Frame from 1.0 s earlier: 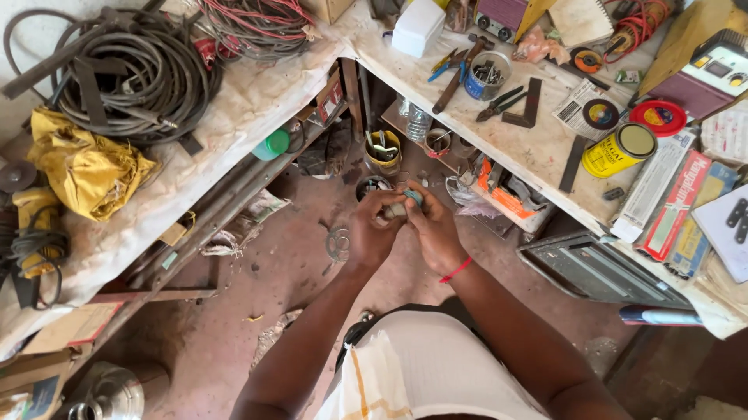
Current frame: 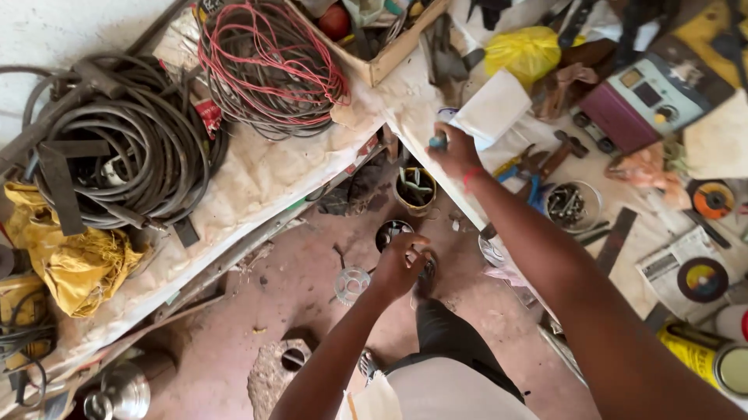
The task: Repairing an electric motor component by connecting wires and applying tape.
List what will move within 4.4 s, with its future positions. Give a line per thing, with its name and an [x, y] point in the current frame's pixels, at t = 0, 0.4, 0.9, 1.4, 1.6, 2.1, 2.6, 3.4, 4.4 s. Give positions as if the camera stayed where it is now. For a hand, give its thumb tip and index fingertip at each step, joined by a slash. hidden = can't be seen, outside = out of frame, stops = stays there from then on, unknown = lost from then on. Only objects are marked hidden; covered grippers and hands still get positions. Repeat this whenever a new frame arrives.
small bottle with blue cap: [438, 141] [417, 118] [419, 114] stops
flat dark metal strip: [656, 318] [656, 318] [656, 318] [656, 318] [656, 318] [656, 318] [656, 318] [643, 347] [519, 301]
left hand: [426, 256]/[425, 241] [408, 225]/[405, 214] [407, 221]/[405, 210] [400, 230]/[402, 227] [411, 246]/[423, 250] [473, 366]/[481, 332] [478, 350]/[482, 340] [561, 374]/[556, 370] [412, 327]/[417, 323]
right hand: [427, 151]/[434, 129] [416, 121]/[419, 100] [414, 124]/[430, 86] [451, 204]/[461, 184] [463, 268]/[488, 236] [472, 351]/[482, 332] [492, 410]/[513, 383] [629, 375]/[657, 386] [513, 329]/[509, 329]

